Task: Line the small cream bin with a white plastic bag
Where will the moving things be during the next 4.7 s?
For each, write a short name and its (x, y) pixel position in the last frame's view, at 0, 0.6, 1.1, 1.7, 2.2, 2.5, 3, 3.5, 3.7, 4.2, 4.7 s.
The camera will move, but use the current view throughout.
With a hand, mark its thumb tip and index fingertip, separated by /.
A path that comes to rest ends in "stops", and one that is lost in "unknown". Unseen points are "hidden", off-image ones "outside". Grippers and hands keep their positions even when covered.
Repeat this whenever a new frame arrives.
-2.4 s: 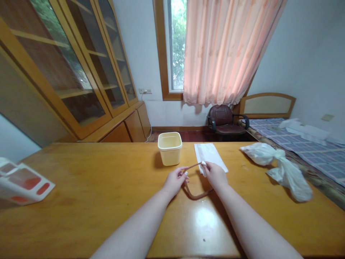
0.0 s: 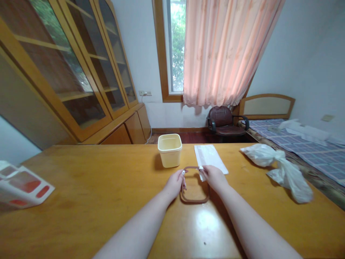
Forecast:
brown plastic bin rim: (195, 185) (195, 194) (196, 186) (193, 180) (192, 169) (192, 171) (193, 172) (193, 173) (193, 173) (194, 173) (192, 171)
small white tissue: (202, 175) (197, 178) (201, 173) (203, 172) (207, 166) (230, 157) (236, 163) (237, 160) (240, 152) (244, 162) (243, 161)
left hand: (185, 172)/(188, 173) (189, 175)/(191, 180) (189, 176)/(189, 173) (188, 175)/(186, 168) (183, 168)/(182, 171) stops
right hand: (201, 170)/(201, 172) (195, 176)/(195, 177) (201, 168)/(200, 170) (202, 168)/(200, 169) (209, 161)/(206, 166) (232, 155)/(231, 159) (232, 160)/(245, 158) (245, 159)/(243, 160) (240, 157)/(238, 153) (230, 159)/(234, 160) (203, 169)/(202, 168)

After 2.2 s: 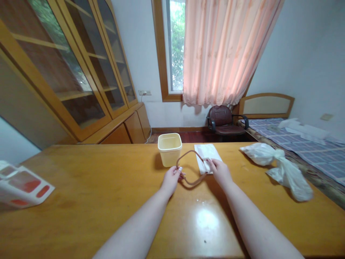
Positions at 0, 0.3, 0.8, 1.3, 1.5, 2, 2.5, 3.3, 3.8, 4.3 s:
brown plastic bin rim: (192, 168) (192, 170) (193, 172) (193, 172) (193, 172) (193, 172) (192, 170) (237, 163) stops
small white tissue: (207, 165) (230, 156) (236, 162) (237, 159) (240, 151) (244, 161) stops
white plastic bin liner: (209, 155) (209, 155) (209, 155) (209, 155) (209, 155) (209, 155) (209, 155) (209, 155) (208, 159) (203, 161)
left hand: (183, 167)/(182, 170) (184, 167)/(182, 170) (184, 168)/(183, 170) (185, 168)/(183, 170) (185, 169)/(183, 170) (186, 169)/(184, 170) (184, 168)/(182, 168) (185, 171)/(184, 170) (186, 170)/(184, 170) (172, 161)/(171, 154)
right hand: (208, 160)/(206, 165) (232, 154)/(230, 158) (232, 159)/(245, 157) (244, 158)/(243, 159) (239, 156)/(238, 152) (229, 158)/(234, 159) (203, 168)/(202, 167) (235, 158)/(238, 158) (199, 179)/(202, 163) (193, 185)/(195, 166)

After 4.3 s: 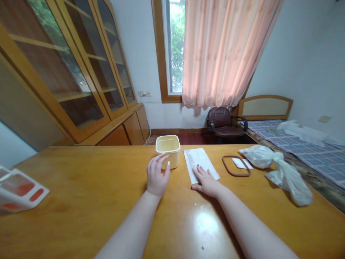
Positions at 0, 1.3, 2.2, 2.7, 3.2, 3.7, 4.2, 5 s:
small cream bin: (168, 151) (137, 149) stops
white plastic bin liner: (201, 164) (198, 166) (192, 163) (192, 162) (189, 164) (190, 167) (189, 169) (188, 169)
left hand: (169, 163)/(168, 156) (159, 157)/(158, 148) unknown
right hand: (191, 187)/(193, 168) (185, 187)/(189, 169) (187, 185)/(185, 173) (189, 180)/(188, 171) (194, 171)/(196, 164) (200, 170)/(201, 168) (195, 171)/(195, 168) (195, 172)/(190, 169)

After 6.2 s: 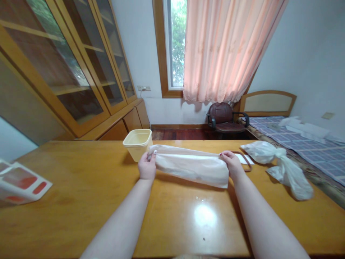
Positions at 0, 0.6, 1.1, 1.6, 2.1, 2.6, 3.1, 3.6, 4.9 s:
white plastic bin liner: (190, 166) (189, 175) (193, 176) (196, 174) (192, 171) (188, 169) (191, 171) (188, 169) (199, 176)
left hand: (155, 152)/(155, 153) (159, 160)/(158, 156) (159, 158)/(157, 152) (169, 166)/(169, 156) (171, 169)/(163, 159) (169, 167)/(164, 159) (172, 169)/(165, 158) (179, 176)/(176, 170) (189, 189)/(191, 174)
right hand: (218, 155)/(219, 157) (212, 165)/(212, 162) (213, 168)/(213, 163) (217, 166)/(218, 163) (216, 168)/(217, 164) (212, 169)/(214, 166) (211, 165)/(215, 167) (193, 184)/(200, 180) (210, 157)/(207, 163)

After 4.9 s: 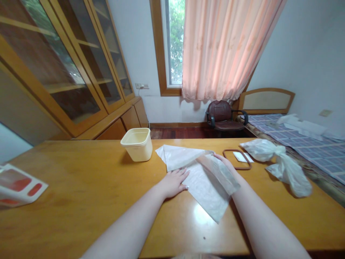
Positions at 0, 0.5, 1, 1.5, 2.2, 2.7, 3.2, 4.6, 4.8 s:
white plastic bin liner: (198, 175) (188, 178) (192, 184) (195, 184) (193, 184) (192, 184) (192, 187) (198, 179) (195, 178)
left hand: (188, 188)/(190, 172) (180, 175)/(177, 165) (183, 189)/(183, 167) (179, 197)/(185, 173) (186, 188)/(185, 170) (186, 188)/(185, 169) (184, 181)/(179, 164) (184, 185)/(177, 164) (185, 186)/(177, 164)
right hand: (209, 156)/(207, 161) (210, 165)/(213, 169) (197, 175)/(195, 172) (203, 165)/(207, 154) (188, 160)/(189, 148) (177, 159)/(176, 153) (176, 167)/(174, 157) (182, 193)/(184, 174) (186, 216)/(185, 192)

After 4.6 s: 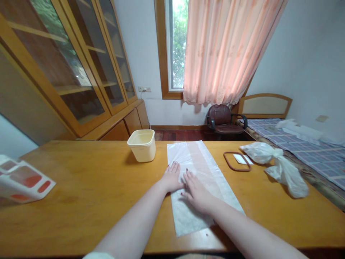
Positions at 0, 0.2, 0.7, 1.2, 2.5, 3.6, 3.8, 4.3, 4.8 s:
white plastic bin liner: (201, 178) (197, 178) (197, 178) (197, 178) (195, 183) (193, 178) stops
left hand: (186, 185)/(179, 165) (188, 186)/(179, 165) (191, 202)/(189, 172) (191, 208)/(191, 174) (191, 211)/(190, 175) (178, 170)/(181, 170) (179, 170)/(181, 168) (182, 173)/(183, 173) (186, 173)/(187, 169)
right hand: (185, 192)/(186, 174) (189, 214)/(187, 191) (200, 209)/(197, 188) (204, 210)/(214, 192) (188, 177)/(191, 166) (200, 168)/(200, 163) (198, 171)/(198, 167) (199, 168)/(197, 170) (194, 179)/(191, 180)

